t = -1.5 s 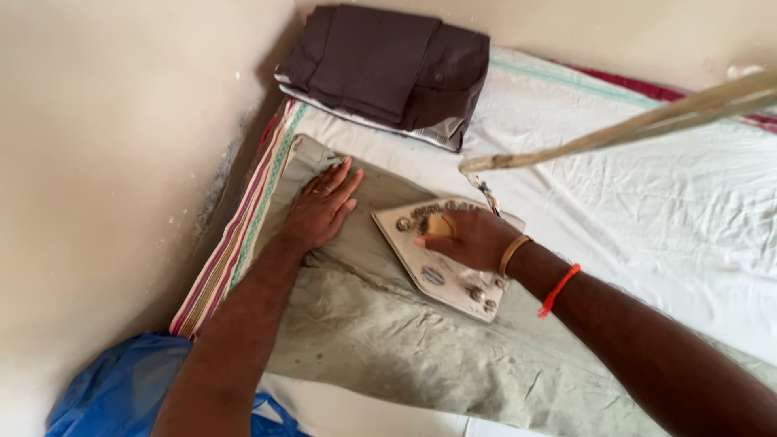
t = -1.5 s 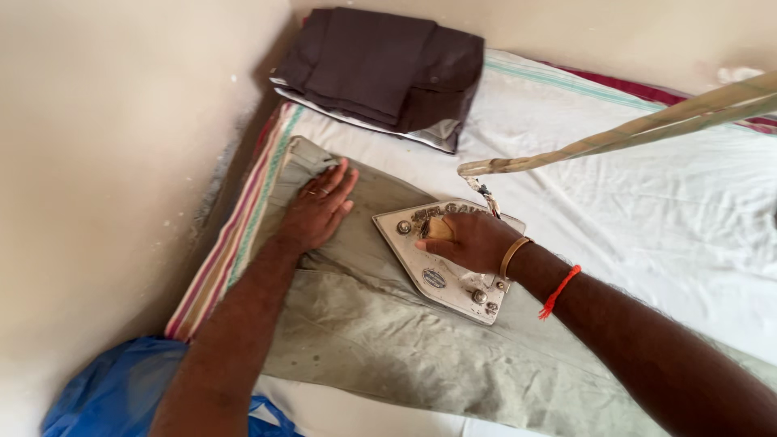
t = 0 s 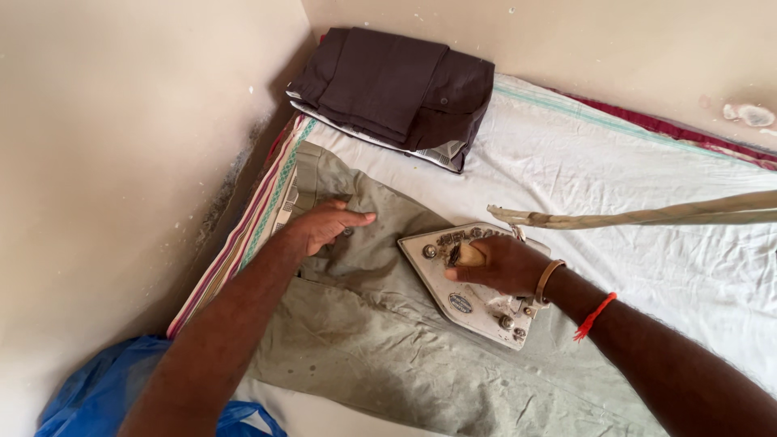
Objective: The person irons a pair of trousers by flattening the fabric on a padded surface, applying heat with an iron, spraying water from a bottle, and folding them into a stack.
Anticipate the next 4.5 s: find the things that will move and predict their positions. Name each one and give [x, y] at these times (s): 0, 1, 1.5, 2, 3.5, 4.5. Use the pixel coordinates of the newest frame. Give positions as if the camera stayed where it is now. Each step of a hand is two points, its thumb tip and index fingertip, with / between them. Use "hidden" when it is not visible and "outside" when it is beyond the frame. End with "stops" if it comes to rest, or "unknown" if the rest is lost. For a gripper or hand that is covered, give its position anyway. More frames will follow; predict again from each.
heavy metal iron with wooden handle: [478, 279] [635, 373] [604, 350] [604, 350] [604, 350] [443, 270]
olive green trousers: [486, 354] [515, 353] [494, 323] [442, 347] [482, 346] [479, 343]
left hand: [372, 218]/[340, 204] [361, 207]/[379, 223] [326, 188]/[337, 204] [300, 190]/[313, 202] [366, 198]/[362, 174] [363, 192]/[366, 173]
right hand: [448, 275]/[478, 276] [620, 388]/[644, 388] [426, 325]/[428, 296] [336, 229]/[298, 179] [407, 263]/[428, 213] [445, 303]/[463, 267]

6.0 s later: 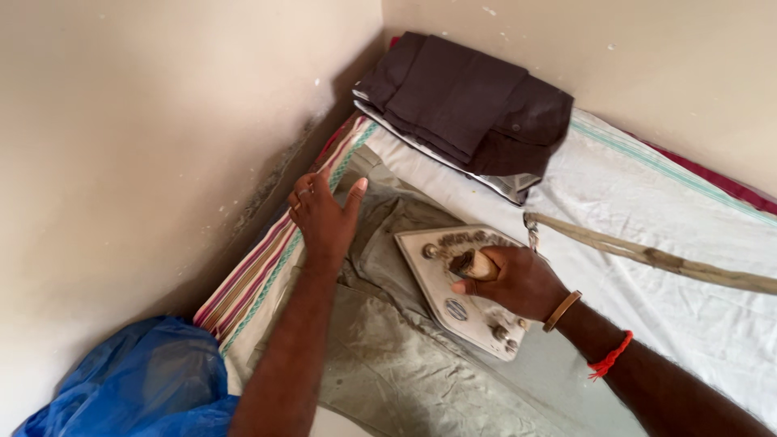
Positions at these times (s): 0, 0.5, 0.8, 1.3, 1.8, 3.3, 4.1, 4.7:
heavy metal iron with wooden handle: [471, 282] [401, 235] [375, 240] [364, 232] [376, 238] outside outside outside
olive green trousers: [504, 376] [468, 366] [461, 365] [463, 366] [462, 372] [498, 365] stops
left hand: [363, 186]/[326, 173] [339, 212]/[313, 226] [327, 215]/[324, 230] [326, 228]/[314, 239] [314, 221]/[308, 227] outside outside outside
right hand: [453, 289]/[477, 283] [387, 237]/[425, 232] [370, 236]/[406, 225] [354, 212]/[391, 206] [355, 199]/[377, 187] outside outside outside

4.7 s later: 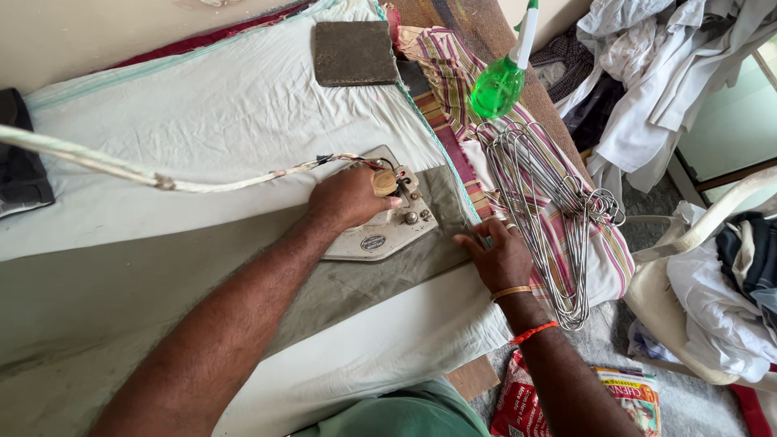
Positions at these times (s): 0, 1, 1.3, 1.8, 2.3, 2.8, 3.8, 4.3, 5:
heavy metal iron with wooden handle: [374, 209] [383, 229] [410, 218] [420, 187] [418, 212] [445, 224] [403, 286] [353, 297] [215, 355]
olive green trousers: [128, 322] [128, 322] [128, 322] [128, 322] [128, 322] [128, 322] [128, 322] [128, 322] [189, 332]
left hand: [399, 205]/[369, 185] [415, 233]/[385, 212] [446, 226]/[419, 200] [452, 181]/[422, 165] [450, 219]/[430, 192] [430, 212]/[431, 189] [295, 312]/[235, 299] [262, 314]/[199, 319] outside
right hand: [457, 241]/[480, 237] [467, 247]/[480, 241] [489, 242]/[495, 240] [474, 246]/[491, 252] [486, 253]/[500, 250] [442, 235]/[448, 199] [384, 308]/[407, 280] [336, 318]/[362, 292] [187, 374]/[222, 340]

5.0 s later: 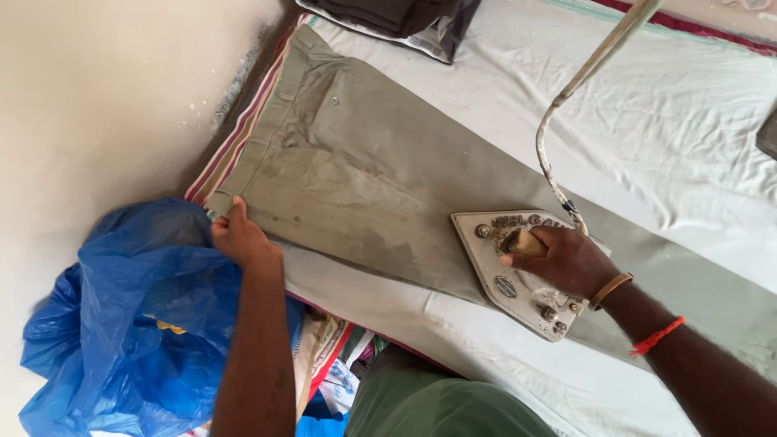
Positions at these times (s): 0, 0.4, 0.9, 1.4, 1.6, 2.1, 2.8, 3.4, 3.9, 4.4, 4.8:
heavy metal iron with wooden handle: [527, 266] [465, 234] [423, 236] [415, 246] [488, 263] [625, 304] [539, 274] [386, 232] [439, 245] [368, 208] [349, 196]
olive green trousers: [467, 218] [460, 211] [462, 198] stops
left hand: [232, 195]/[236, 201] [236, 205]/[229, 202] [291, 147]/[272, 126] [456, 279]/[445, 246] [532, 301]/[514, 270] [686, 331]/[664, 303] [408, 224]/[384, 185] [272, 163]/[252, 175] [272, 163]/[256, 174] [263, 171]/[260, 188] [262, 170]/[259, 188]
right hand: [504, 261]/[531, 258] [439, 231]/[468, 231] [386, 222]/[392, 205] [546, 282]/[597, 248] [690, 326]/[764, 313] [743, 345]/outside [512, 283]/[525, 261] [357, 244]/[393, 240] [420, 245]/[446, 249] [334, 212]/[366, 223] [310, 199]/[345, 212]

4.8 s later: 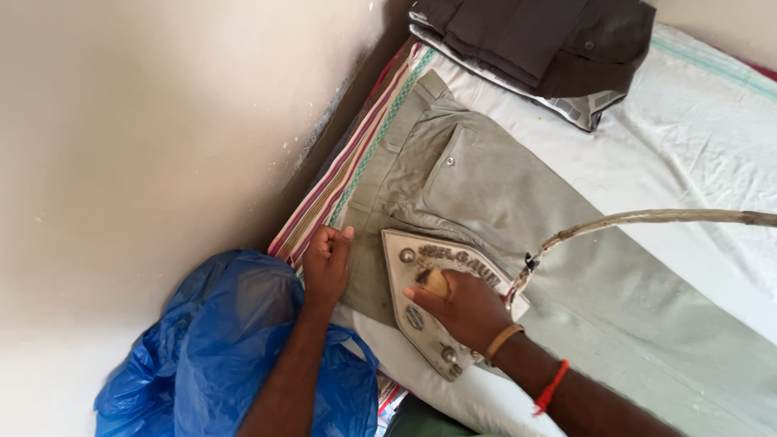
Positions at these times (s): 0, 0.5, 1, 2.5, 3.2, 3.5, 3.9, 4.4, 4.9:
heavy metal iron with wooden handle: [449, 295] [456, 290] [439, 285] [651, 428] [594, 281] [515, 221] [503, 210] [473, 207] [485, 217]
olive green trousers: [559, 297] [559, 297] [559, 297] [559, 297] [539, 313] [536, 302] [538, 308] [523, 314] [575, 323]
left hand: [350, 229]/[341, 246] [344, 232]/[337, 248] [343, 234]/[340, 256] [579, 302]/[584, 304] [363, 161]/[344, 161] [366, 158]/[350, 163] [365, 162]/[353, 171] [367, 163]/[357, 169] [507, 236]/[501, 187]
right hand: [407, 293]/[439, 307] [420, 285]/[445, 299] [402, 296]/[426, 300] outside/[672, 412] [562, 281]/[590, 256] [476, 234]/[510, 215] [464, 241]/[494, 213] [424, 213]/[457, 194] [579, 191]/[566, 184]

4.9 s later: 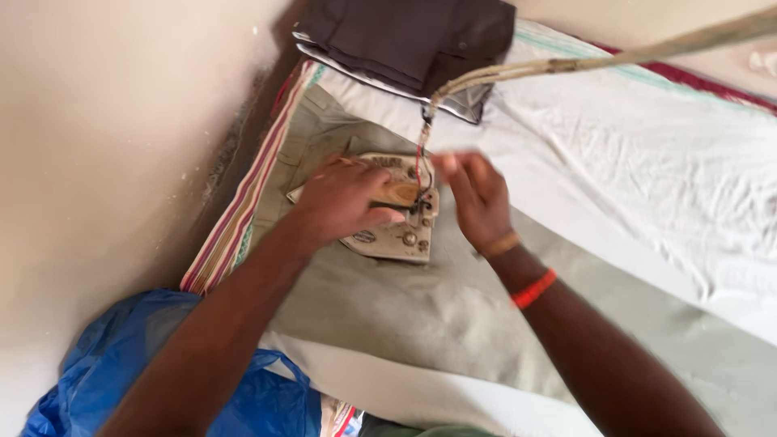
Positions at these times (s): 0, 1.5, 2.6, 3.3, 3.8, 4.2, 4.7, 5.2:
heavy metal iron with wooden handle: [376, 206] outside outside outside outside outside outside outside
left hand: [400, 220]/[386, 177] outside [575, 425]/[572, 359] outside outside [641, 370]/[617, 306] [646, 363]/[617, 298] [641, 362]/[613, 297]
right hand: [447, 167]/[441, 164] outside [736, 425]/[706, 403] outside outside outside outside outside

